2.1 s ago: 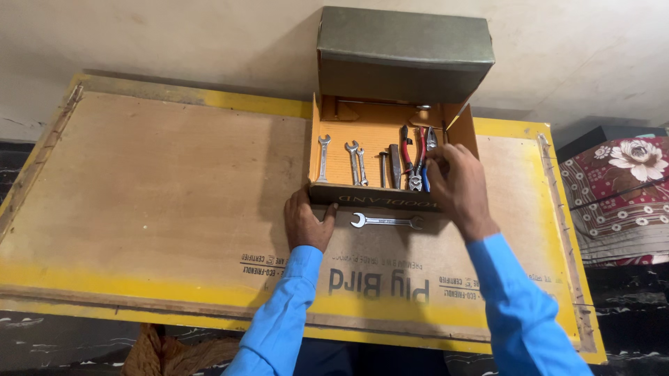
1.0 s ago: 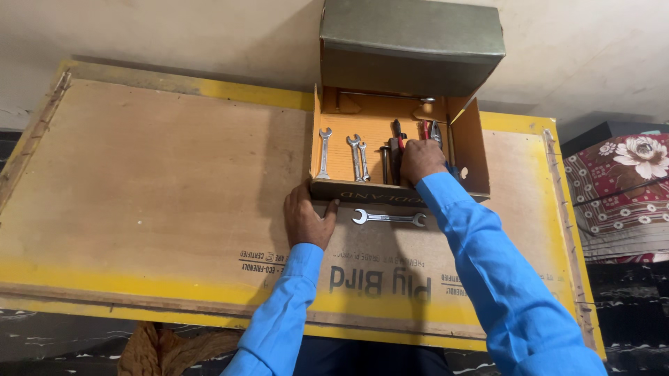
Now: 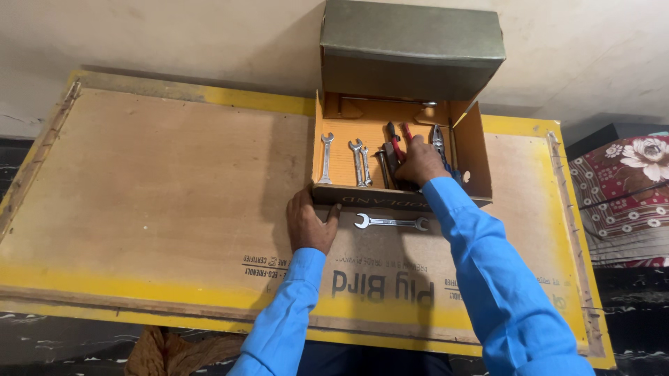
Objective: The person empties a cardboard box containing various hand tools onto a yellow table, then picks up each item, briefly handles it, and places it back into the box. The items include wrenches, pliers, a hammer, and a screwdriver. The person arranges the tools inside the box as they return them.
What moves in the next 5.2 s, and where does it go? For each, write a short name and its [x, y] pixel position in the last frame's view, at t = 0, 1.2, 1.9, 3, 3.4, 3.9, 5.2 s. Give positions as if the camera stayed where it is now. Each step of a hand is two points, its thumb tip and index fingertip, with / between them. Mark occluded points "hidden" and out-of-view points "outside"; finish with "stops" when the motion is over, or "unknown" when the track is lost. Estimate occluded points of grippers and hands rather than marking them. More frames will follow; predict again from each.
red-handled pliers: [403, 151] [398, 256] [395, 249] stops
silver open-end wrench: [326, 158] [326, 158] [326, 158] [326, 158] [326, 158] [325, 152] [348, 130]
right hand: [395, 173]/[415, 148] [397, 271]/[399, 236] [394, 261]/[394, 227] [393, 227]/[397, 211] [376, 158]/[379, 153] [323, 174]/[331, 168] [357, 151]/[358, 151]

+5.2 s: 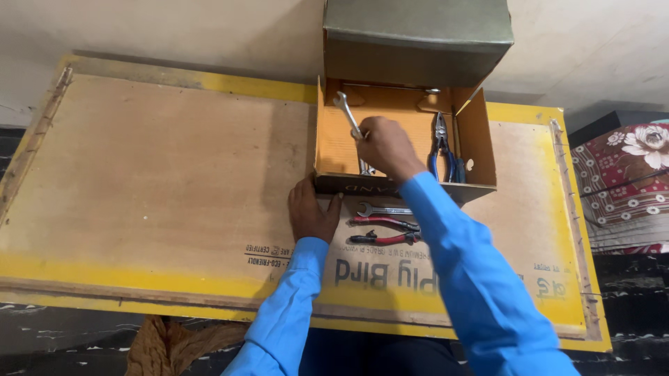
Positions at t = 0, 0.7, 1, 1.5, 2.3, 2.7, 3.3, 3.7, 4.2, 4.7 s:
silver open-end wrench: [350, 117] [402, 212] [399, 208] stops
dark metal hammer head: [397, 154] [397, 154] [397, 154] [397, 154] [391, 149] [392, 150] [424, 180] [401, 216] stops
right hand: [359, 139]/[359, 138] [433, 221]/[427, 212] [425, 220]/[422, 208] [422, 217]/[421, 210] [390, 157]/[402, 146] [394, 153]/[397, 151] [438, 202]/[433, 194] [415, 233]/[411, 209] [418, 223]/[414, 210] [433, 342]/[428, 318]

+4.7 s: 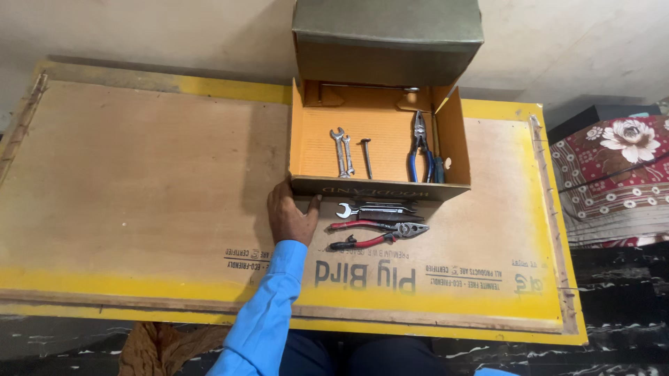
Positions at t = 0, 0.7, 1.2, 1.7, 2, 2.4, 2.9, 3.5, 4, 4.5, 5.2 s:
silver open-end wrench: [340, 151] [340, 151] [340, 148] [329, 153] [323, 157] [338, 127] [377, 261] [380, 258] [377, 252] [376, 248] [376, 244]
right hand: [386, 348]/[378, 325] [392, 214]/[382, 205] [339, 173]/[350, 168] [337, 165]/[341, 157] [335, 166]/[339, 156] [354, 144]/[355, 139] [401, 269]/[399, 264] [396, 268]/[394, 257] [393, 262]/[391, 251] [389, 258]/[385, 245] [414, 154]/[428, 140]

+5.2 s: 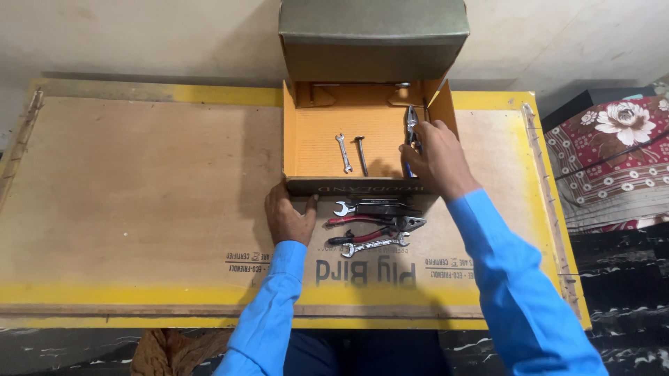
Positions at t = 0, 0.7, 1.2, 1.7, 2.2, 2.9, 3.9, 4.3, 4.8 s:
dark metal bolt: [362, 156] [362, 156] [360, 150] [367, 141] [383, 188] [349, 234] stops
right hand: [405, 149]/[417, 134] [391, 147]/[406, 139] [361, 164]/[376, 155] [367, 153]/[375, 154] [397, 209]/[401, 205] [364, 235]/[365, 229] [345, 155]/[357, 148] [347, 163]/[351, 152] [344, 155]/[351, 150]

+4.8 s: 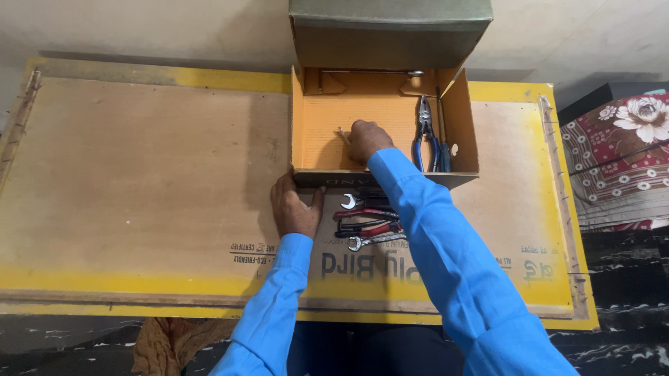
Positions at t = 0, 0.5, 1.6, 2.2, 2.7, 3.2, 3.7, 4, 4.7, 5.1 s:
small silver wrench: [345, 139] [403, 196] hidden hidden hidden hidden hidden hidden hidden hidden
blue-handled pliers: [424, 133] [424, 133] [424, 133] [419, 121] [407, 116] [403, 200] [366, 222] stops
blue-handled screwdriver: [443, 140] [443, 140] [443, 140] [443, 140] [443, 140] [443, 140] [443, 140] [443, 140] [441, 116] [425, 117]
right hand: [351, 144]/[359, 139] [402, 197]/[404, 194] [433, 147]/[438, 138] [408, 150]/[428, 128] [401, 143]/[423, 129] [413, 229]/[420, 201] [389, 245]/[380, 210] [389, 231]/[385, 211] [428, 147]/[437, 139] [426, 138]/[432, 134]

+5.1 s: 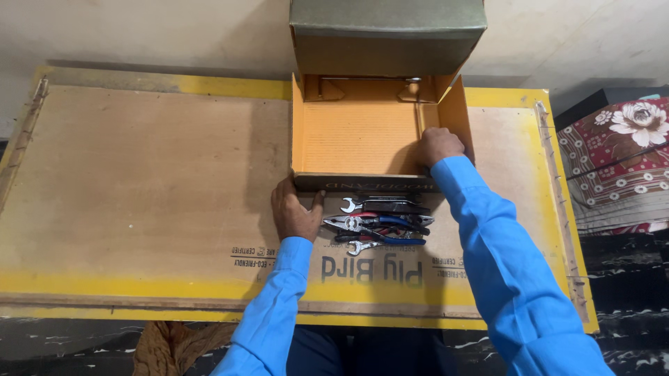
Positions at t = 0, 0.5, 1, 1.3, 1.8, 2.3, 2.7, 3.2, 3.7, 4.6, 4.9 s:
blue-handled screwdriver: [423, 125] [445, 163] [391, 217] [391, 209] [399, 208] stops
T-handle socket wrench: [369, 78] [369, 78] [369, 78] [369, 78] [369, 78] [369, 78] [364, 82] [354, 93] [362, 110] [375, 271] [377, 265]
left hand: [323, 193]/[298, 173] [323, 193]/[296, 173] [323, 194]/[297, 175] [323, 194]/[298, 175] [323, 194]/[297, 174] [322, 194]/[294, 173] [319, 197]/[292, 175] [318, 198]/[290, 176] [320, 192]/[292, 170] [309, 207]/[289, 187] [343, 255]/[314, 220]
right hand: [425, 147]/[431, 143] [452, 186]/[457, 186] [425, 236]/[423, 219] [416, 215]/[409, 204] [424, 186]/[425, 178] [392, 135]/[395, 103] [382, 112]/[388, 99] [386, 107]/[385, 107] [393, 123]/[398, 125] [403, 273]/[409, 265] [401, 265]/[412, 238]

